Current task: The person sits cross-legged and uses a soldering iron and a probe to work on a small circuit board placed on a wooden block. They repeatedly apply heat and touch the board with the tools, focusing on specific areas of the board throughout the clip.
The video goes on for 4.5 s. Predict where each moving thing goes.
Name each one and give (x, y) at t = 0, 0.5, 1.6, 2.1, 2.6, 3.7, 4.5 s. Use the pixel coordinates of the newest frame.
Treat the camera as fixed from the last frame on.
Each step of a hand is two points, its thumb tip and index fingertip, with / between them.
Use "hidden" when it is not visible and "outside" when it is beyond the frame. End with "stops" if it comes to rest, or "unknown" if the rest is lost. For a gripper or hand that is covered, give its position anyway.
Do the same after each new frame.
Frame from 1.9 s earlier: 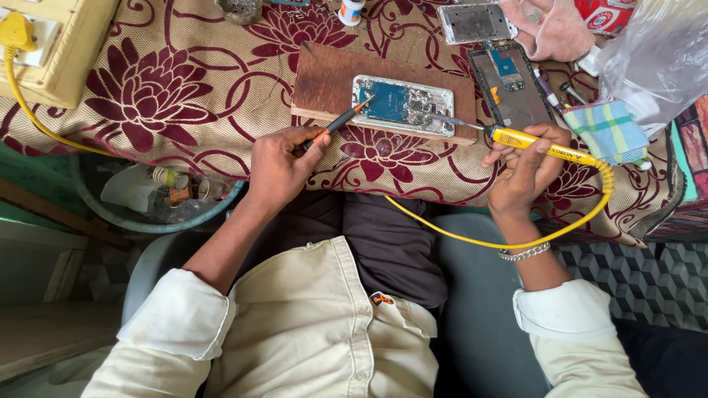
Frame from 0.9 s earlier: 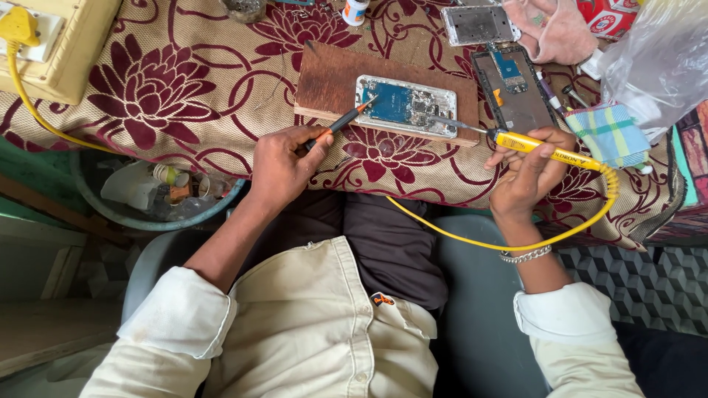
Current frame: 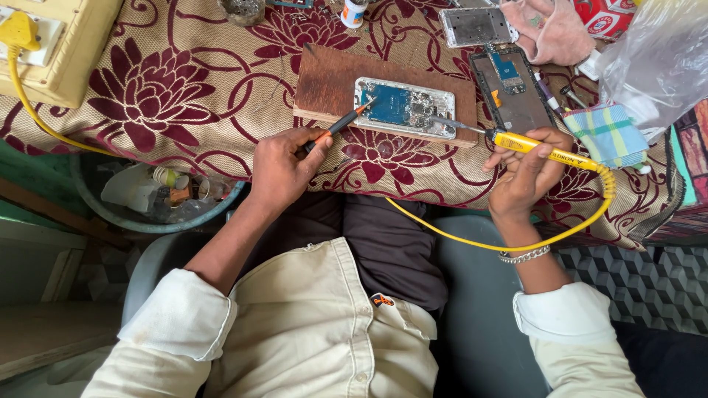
right hand: (550, 146)/(531, 139) (550, 145)/(531, 137) (551, 147)/(533, 137) (550, 147)/(533, 136) (549, 144)/(530, 135) (553, 119)/(521, 122) (543, 134)/(527, 128)

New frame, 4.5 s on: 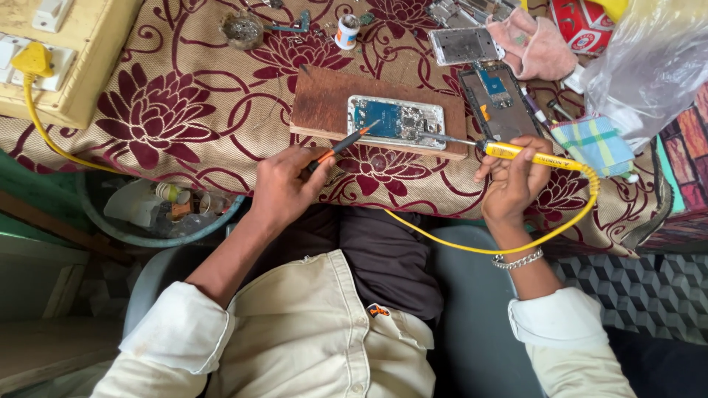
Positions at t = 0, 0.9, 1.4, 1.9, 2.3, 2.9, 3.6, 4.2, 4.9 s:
yellow soldering iron: (507, 150) (502, 154) (499, 152) (492, 152) (492, 146) (487, 144) (498, 143) stops
left hand: (330, 163)/(323, 149) (319, 156)/(317, 137) stops
right hand: (533, 146)/(517, 140) (527, 154)/(513, 144) (521, 151)/(507, 142) (511, 149)/(498, 140) (517, 141)/(495, 137) (508, 138)/(489, 135) (524, 141)/(504, 137) (520, 143)/(504, 139) (513, 139)/(498, 139)

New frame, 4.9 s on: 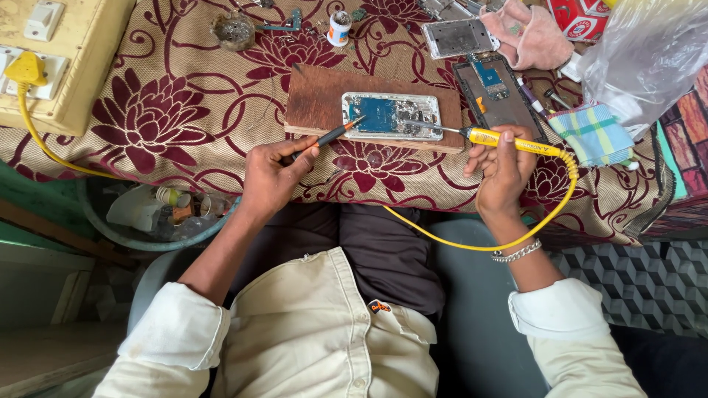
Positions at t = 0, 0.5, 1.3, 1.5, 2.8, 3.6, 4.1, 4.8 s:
yellow soldering iron: (491, 138) (491, 138) (491, 138) (491, 139) (492, 138) (503, 139) (508, 138) (509, 138)
right hand: (511, 131)/(495, 131) (512, 129)/(494, 131) (515, 129)/(493, 133) (517, 127)/(494, 131) (514, 127)/(494, 135) (531, 125)/(501, 136) (539, 123)/(509, 132) (538, 124)/(511, 131)

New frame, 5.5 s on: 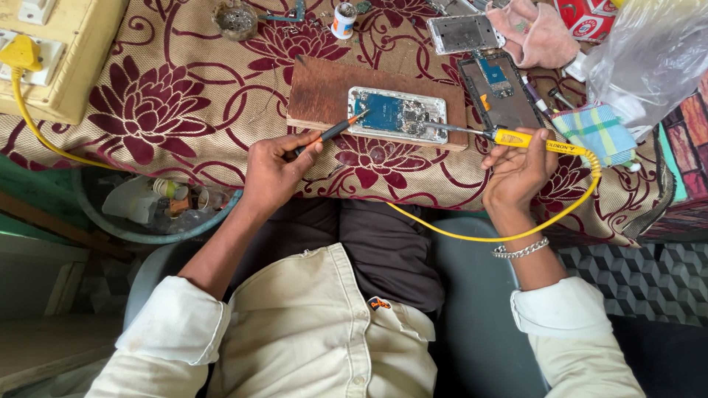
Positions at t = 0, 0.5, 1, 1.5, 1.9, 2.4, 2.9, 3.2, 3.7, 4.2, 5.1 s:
yellow soldering iron: (514, 139) (515, 139) (515, 139) (517, 139) (517, 139) (518, 139) (515, 139) (516, 139) (517, 138) (504, 136) (498, 135)
right hand: (552, 128)/(526, 128) (550, 128)/(525, 129) (554, 129)/(527, 129) (559, 131)/(529, 129) (559, 130)/(528, 128) (561, 129)/(529, 127) (557, 129)/(528, 128) (558, 130)/(527, 129) (559, 130)/(527, 128) (540, 124)/(506, 129) (519, 119)/(496, 136)

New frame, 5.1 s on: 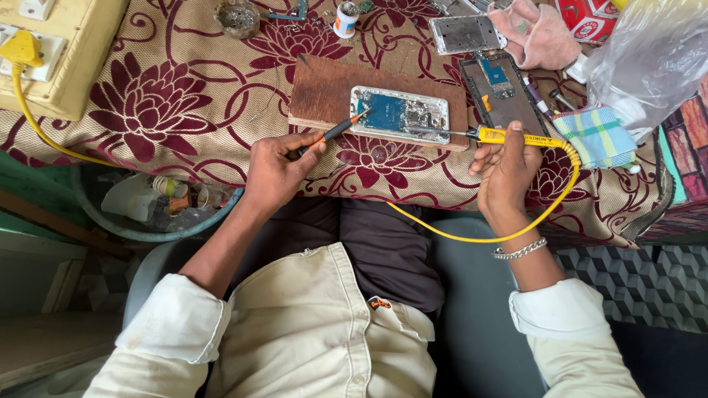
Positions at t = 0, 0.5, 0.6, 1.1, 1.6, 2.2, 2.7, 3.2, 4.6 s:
yellow soldering iron: (499, 136) (498, 138) (499, 138) (501, 138) (518, 138) (519, 138) (518, 139) (516, 137) (492, 132)
left hand: (321, 149)/(320, 134) (323, 149)/(321, 134) (323, 148)/(321, 134) (323, 150)/(321, 136) (324, 149)/(320, 135) (327, 149)/(322, 134) (326, 151)/(322, 136) (325, 151)/(321, 135) (454, 344)/(452, 349)
right hand: (520, 120)/(497, 137) (522, 120)/(498, 138) (521, 122)/(498, 139) (523, 120)/(499, 139) (545, 120)/(518, 134) (550, 117)/(521, 132) (546, 118)/(523, 132) (547, 116)/(519, 131) (517, 119)/(493, 120)

